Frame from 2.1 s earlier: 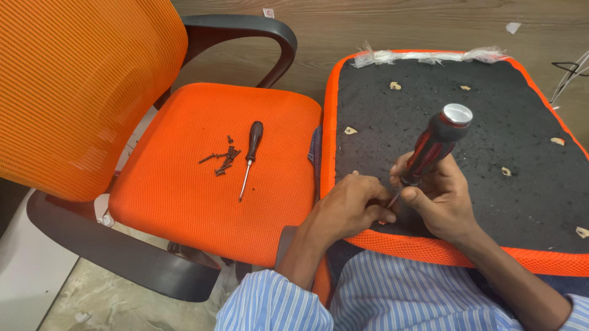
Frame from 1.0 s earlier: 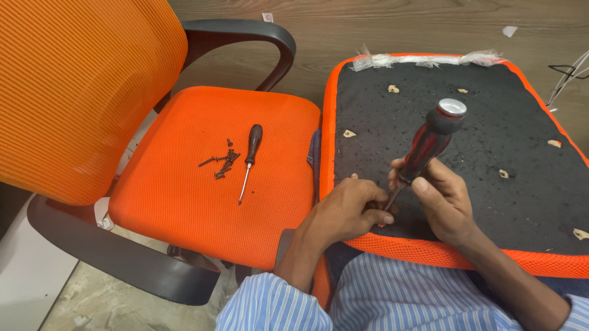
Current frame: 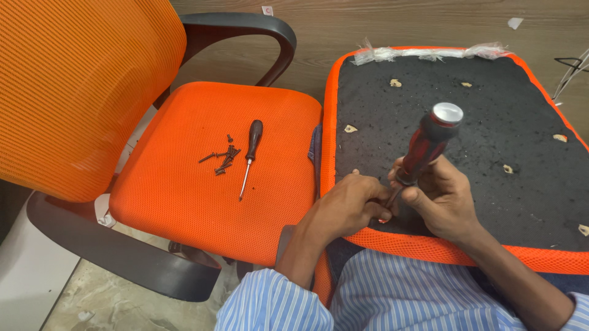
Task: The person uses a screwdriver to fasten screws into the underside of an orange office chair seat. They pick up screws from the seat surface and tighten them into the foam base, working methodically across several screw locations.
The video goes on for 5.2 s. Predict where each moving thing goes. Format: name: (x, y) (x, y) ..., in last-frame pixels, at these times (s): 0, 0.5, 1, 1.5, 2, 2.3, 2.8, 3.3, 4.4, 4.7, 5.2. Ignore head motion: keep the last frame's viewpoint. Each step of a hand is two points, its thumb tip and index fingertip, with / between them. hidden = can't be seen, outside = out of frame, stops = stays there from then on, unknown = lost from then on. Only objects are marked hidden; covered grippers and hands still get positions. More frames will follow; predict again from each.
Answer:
large red and black screwdriver: (423, 151) (427, 152) (433, 144) (421, 150) (430, 153) (438, 150) (423, 151) (428, 155) (395, 145) (424, 143) (430, 155)
left hand: (392, 213)/(390, 216) (394, 224)/(387, 219) (389, 211)/(393, 216) (388, 214)/(383, 217) (394, 221)/(386, 215) (393, 211)/(383, 215) (386, 208)/(394, 206) (391, 212)/(388, 216) (373, 208)/(392, 209) (371, 214)/(390, 211) (389, 211)/(390, 214)
right hand: (406, 195)/(399, 167) (404, 194)/(407, 168) (427, 176)/(399, 150) (407, 192)/(401, 165) (401, 192)/(409, 167) (407, 192)/(405, 161) (420, 180)/(402, 162) (407, 193)/(406, 167) (413, 182)/(398, 154) (410, 183)/(398, 148) (403, 195)/(400, 164)

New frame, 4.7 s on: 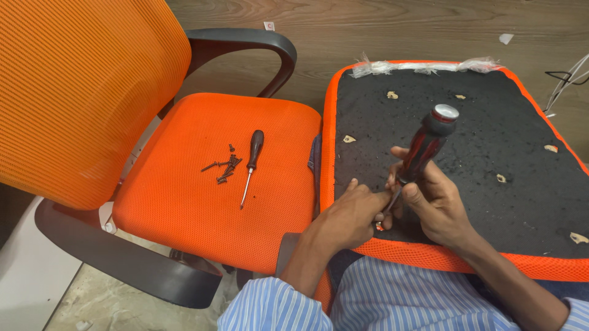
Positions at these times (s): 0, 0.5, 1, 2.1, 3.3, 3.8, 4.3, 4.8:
large red and black screwdriver: (421, 152) (426, 164) (424, 160) (416, 155) (411, 151) (416, 156) (411, 161) (412, 165)
left hand: (369, 221)/(388, 218) (387, 219)/(388, 221) (386, 220)/(380, 218) (386, 223)/(386, 220) (388, 221)/(387, 217) (390, 223)/(386, 221) (385, 221)/(386, 221) (382, 219)/(383, 220)
right hand: (408, 191)/(395, 157) (400, 203)/(397, 173) (406, 191)/(396, 170) (405, 190)/(399, 163) (408, 181)/(399, 144) (405, 191)/(399, 160) (397, 195)/(393, 163) (392, 197)/(401, 161)

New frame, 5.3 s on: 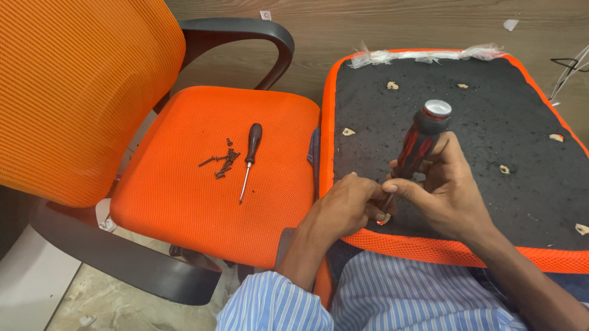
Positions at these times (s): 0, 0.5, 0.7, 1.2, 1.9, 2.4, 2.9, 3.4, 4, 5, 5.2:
large red and black screwdriver: (415, 149) (421, 149) (425, 152) (422, 158) (423, 156) (411, 161) (415, 159) (409, 150) (416, 117) (293, 174) (293, 173)
left hand: (382, 214)/(385, 215) (390, 216)/(391, 218) (390, 218)/(380, 215) (385, 217)/(384, 217) (389, 220)/(388, 218) (385, 218)/(386, 216) (381, 216)/(384, 218) (388, 215)/(389, 214) (362, 189)/(366, 178) (239, 181)/(234, 163) (243, 185)/(230, 162)
right hand: (393, 183)/(418, 157) (413, 178)/(405, 139) (410, 184)/(405, 151) (399, 193)/(397, 162) (415, 180)/(412, 120) (398, 195)/(403, 147) (396, 188)/(423, 147) (394, 178)/(412, 146) (402, 133)/(412, 108) (294, 186)/(297, 166) (295, 185)/(299, 168)

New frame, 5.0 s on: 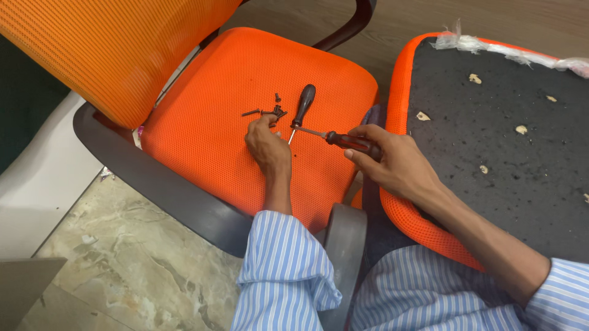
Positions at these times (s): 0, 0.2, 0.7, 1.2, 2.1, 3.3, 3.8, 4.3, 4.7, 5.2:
large red and black screwdriver: (348, 142) (348, 140) (347, 138) (351, 132) (373, 126) (557, 68) (537, 70) (540, 77) (557, 61) (554, 52)
dark screw with washer: hidden hidden hidden (290, 115) (298, 93) (431, 96) (422, 93) (420, 96) (433, 118) (443, 120)
left hand: (274, 139)/(272, 118) (275, 144)/(265, 117) (269, 134)/(270, 137) (284, 104)/(290, 108) (303, 88)/(312, 94) (434, 100)/(431, 91) (421, 96)/(422, 89) (419, 100)/(421, 93) (436, 122)/(434, 115) (453, 133)/(449, 125)
right hand: (348, 154)/(353, 133) (349, 154)/(353, 136) (351, 154)/(355, 130) (356, 149)/(359, 127) (376, 145)/(383, 123) (545, 74)/(588, 46) (522, 75)/(561, 45) (519, 82)/(552, 53) (539, 76)/(587, 24) (540, 61)/(566, 34)

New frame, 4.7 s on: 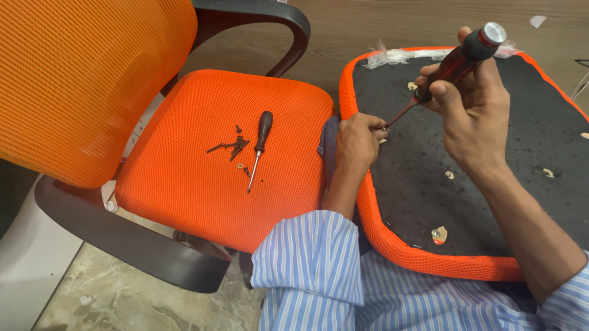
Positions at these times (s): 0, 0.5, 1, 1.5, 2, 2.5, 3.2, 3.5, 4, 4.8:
large red and black screwdriver: (449, 70) (447, 63) (430, 66) (431, 66) (448, 56) (426, 57) (450, 56) (433, 55) (431, 52) (413, 60)
left hand: (384, 132)/(383, 126) (399, 140)/(395, 133) (393, 128)/(392, 125) (396, 130)/(392, 123) (395, 127)/(397, 126) (400, 131)/(392, 127) (381, 130)/(394, 120) (395, 131)/(397, 123) (391, 128)/(396, 118) (401, 125)/(396, 110)
right hand: (437, 84)/(464, 38) (436, 73)/(454, 47) (410, 91)/(422, 64) (402, 95)/(430, 74) (417, 90)/(438, 55) (405, 92)/(417, 68) (439, 80)/(447, 46) (412, 79)/(424, 56) (411, 77)/(421, 61) (394, 92)/(417, 56)

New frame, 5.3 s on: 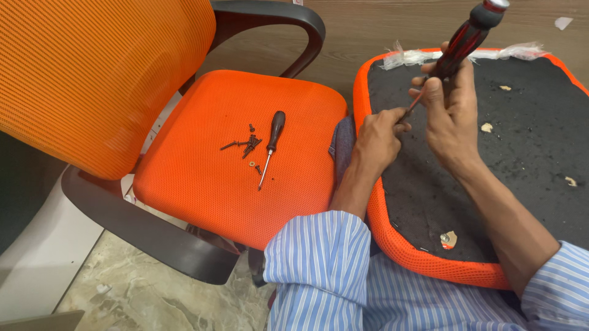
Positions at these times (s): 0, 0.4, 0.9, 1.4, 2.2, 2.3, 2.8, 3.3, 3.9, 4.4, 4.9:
large red and black screwdriver: (456, 52) (431, 58) (441, 54) (456, 63) (447, 58) (445, 59) (467, 62) (452, 63) (463, 68) (434, 73) (466, 93)
dark screw with washer: (400, 121) (394, 129) (395, 124) (397, 126) (400, 128) (401, 127) (399, 129) (402, 128) (397, 129) (397, 132) (400, 137)
left hand: (396, 129)/(409, 108) (413, 129)/(415, 117) (402, 127)/(404, 119) (409, 129)/(408, 121) (404, 133)/(406, 119) (404, 133)/(405, 121) (413, 135)/(410, 124) (408, 132)/(407, 125) (402, 132)/(403, 126) (399, 136)/(403, 131) (391, 144)/(403, 140)
right hand: (429, 78)/(443, 48) (406, 89)/(432, 59) (425, 87)/(435, 59) (417, 91)/(459, 79) (431, 91)/(435, 59) (428, 91)/(432, 63) (429, 93)/(452, 64) (432, 93)/(441, 66) (447, 94)/(446, 65) (413, 104)/(426, 79) (424, 111)/(417, 97)

